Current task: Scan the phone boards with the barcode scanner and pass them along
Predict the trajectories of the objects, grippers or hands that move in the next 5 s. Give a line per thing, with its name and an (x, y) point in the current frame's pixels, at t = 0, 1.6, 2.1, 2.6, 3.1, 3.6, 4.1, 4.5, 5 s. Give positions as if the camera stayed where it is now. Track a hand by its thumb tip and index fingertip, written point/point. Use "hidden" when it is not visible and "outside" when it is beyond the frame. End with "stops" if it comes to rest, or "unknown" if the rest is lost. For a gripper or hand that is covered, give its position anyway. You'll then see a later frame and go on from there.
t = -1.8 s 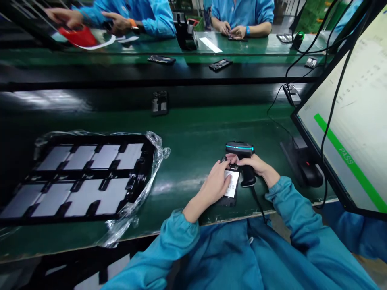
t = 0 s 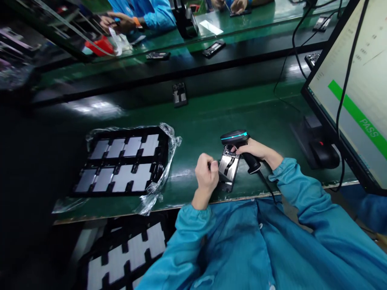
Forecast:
black barcode scanner: (237, 142) hidden (230, 159) (225, 143) (236, 160) (234, 162) (228, 154) (232, 153) (217, 172)
black open-backed phone: (228, 168) (228, 69) stops
black open-backed phone: (180, 94) (186, 80) (195, 126) (208, 128) (216, 141) (213, 141) (208, 144) (208, 143) (212, 138)
flat silver phone battery: (227, 168) (228, 70) stops
left hand: (215, 161)/(214, 167) (192, 78)/(185, 85) (178, 119)/(202, 109) (205, 130)/(214, 130) (222, 129)/(221, 130) (210, 129)/(215, 133) (205, 131)/(210, 135) (205, 133)/(208, 134) (212, 134)/(208, 134)

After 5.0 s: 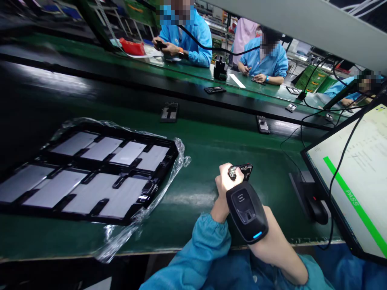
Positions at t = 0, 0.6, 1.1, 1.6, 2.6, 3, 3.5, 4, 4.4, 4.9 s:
black barcode scanner: (247, 213) (248, 213) (257, 187) (246, 173) (247, 177) (246, 178) (252, 170) (260, 187) (270, 173) (273, 174)
black open-backed phone: (243, 176) (240, 177) (234, 195) (248, 194) (259, 196) (258, 196) (260, 195) (264, 200) (264, 133) (261, 131)
black open-backed phone: (170, 111) (170, 111) (170, 111) (170, 111) (170, 111) (170, 111) (170, 111) (170, 111) (170, 111) (226, 99)
flat silver phone battery: hidden hidden hidden (141, 147) (242, 165) (241, 164) (254, 191) (252, 204) (264, 133) (261, 132)
left hand: (237, 170)/(232, 168) (237, 167)/(231, 165) (243, 175)/(239, 165) (137, 148)/(136, 140) (216, 155)/(213, 151) (217, 154)/(214, 150) (236, 181)/(237, 177) (230, 186)/(220, 173) (244, 126)/(238, 117) (208, 116)/(194, 111)
right hand: (245, 231)/(242, 220) (239, 230)/(240, 226) (249, 192)/(248, 182) (241, 182)/(235, 177) (245, 190)/(242, 184) (244, 192)/(241, 185) (248, 176)/(243, 171) (256, 194)/(252, 182) (267, 175)/(262, 169) (268, 175)/(263, 171)

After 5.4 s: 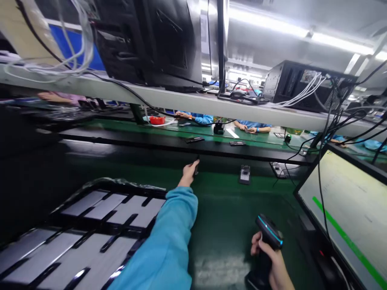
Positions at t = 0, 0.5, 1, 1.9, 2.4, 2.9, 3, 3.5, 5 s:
black barcode scanner: (268, 236) (253, 242) (239, 213) (249, 248) (238, 232) (256, 233) (258, 232) (263, 234) (250, 257)
black open-backed phone: (196, 168) (226, 196) (230, 204) (236, 233) (235, 218) (239, 236) (240, 237) (243, 237) (242, 228)
left hand: (203, 161)/(198, 164) (218, 193)/(228, 183) (229, 201)/(234, 205) (237, 215)/(233, 212) (228, 213)/(230, 212) (234, 215)/(233, 214) (235, 216)/(233, 213) (236, 217)/(226, 210) (236, 216)/(224, 207)
right hand: (259, 239)/(257, 236) (245, 261)/(246, 261) (227, 226)/(236, 213) (242, 267)/(247, 270) (229, 251)/(232, 246) (245, 248)/(250, 253) (246, 248)/(248, 245) (253, 251)/(252, 240) (236, 277)/(246, 288)

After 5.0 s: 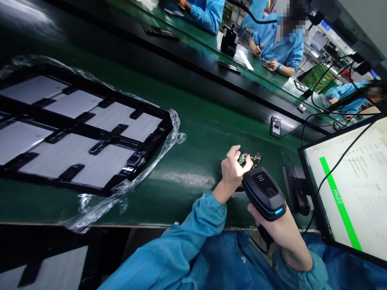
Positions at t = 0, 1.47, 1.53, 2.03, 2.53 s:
black barcode scanner: (264, 194) (252, 168) (249, 166) (250, 171) (264, 162)
black open-backed phone: (249, 168) (242, 185) (241, 182) (246, 187) (246, 185)
flat silver phone battery: hidden (124, 125) (201, 142) (220, 148) (235, 173)
left hand: (246, 157)/(236, 146) (137, 124)/(135, 114) (184, 131)/(181, 122) (225, 140)/(222, 132) (236, 164)/(233, 157)
right hand: (249, 206)/(256, 213) (248, 174)/(241, 170) (247, 178)/(241, 172) (249, 186)/(243, 177) (261, 167)/(252, 162)

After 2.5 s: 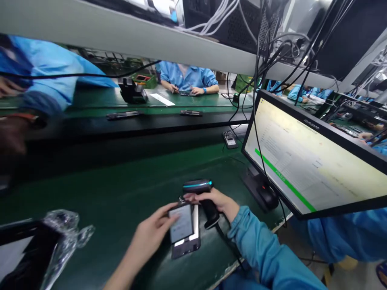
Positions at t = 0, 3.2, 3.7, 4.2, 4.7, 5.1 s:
black barcode scanner: (200, 191) hidden hidden (225, 210) stops
black open-backed phone: (186, 234) hidden hidden (220, 142) stops
black open-backed phone: hidden hidden hidden outside (165, 211) (167, 210)
flat silver phone battery: (181, 223) hidden hidden (220, 144) stops

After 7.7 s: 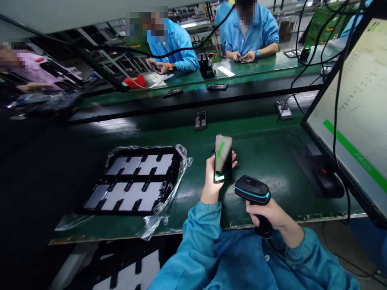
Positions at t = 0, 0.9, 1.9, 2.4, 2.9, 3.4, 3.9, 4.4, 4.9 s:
black barcode scanner: (253, 194) (238, 179) (236, 176) (226, 191) (225, 192) (245, 169) (244, 158) (248, 155) (244, 159)
black open-backed phone: (223, 159) (226, 162) (220, 164) (224, 160) (222, 161) (234, 172) (238, 178) stops
left hand: (216, 154)/(228, 150) (226, 150)/(225, 155) (213, 153)/(212, 163) (218, 155)/(217, 158) (218, 153)/(215, 155) (236, 164)/(224, 151) (233, 161)/(233, 152) (141, 164)/(135, 161) unknown
right hand: (247, 209)/(249, 210) (230, 190)/(234, 187) (222, 188)/(229, 195) (219, 205)/(221, 197) (215, 207)/(217, 199) (237, 178)/(239, 172) (239, 164)/(238, 162) (241, 160)/(239, 158) (240, 168)/(239, 165)

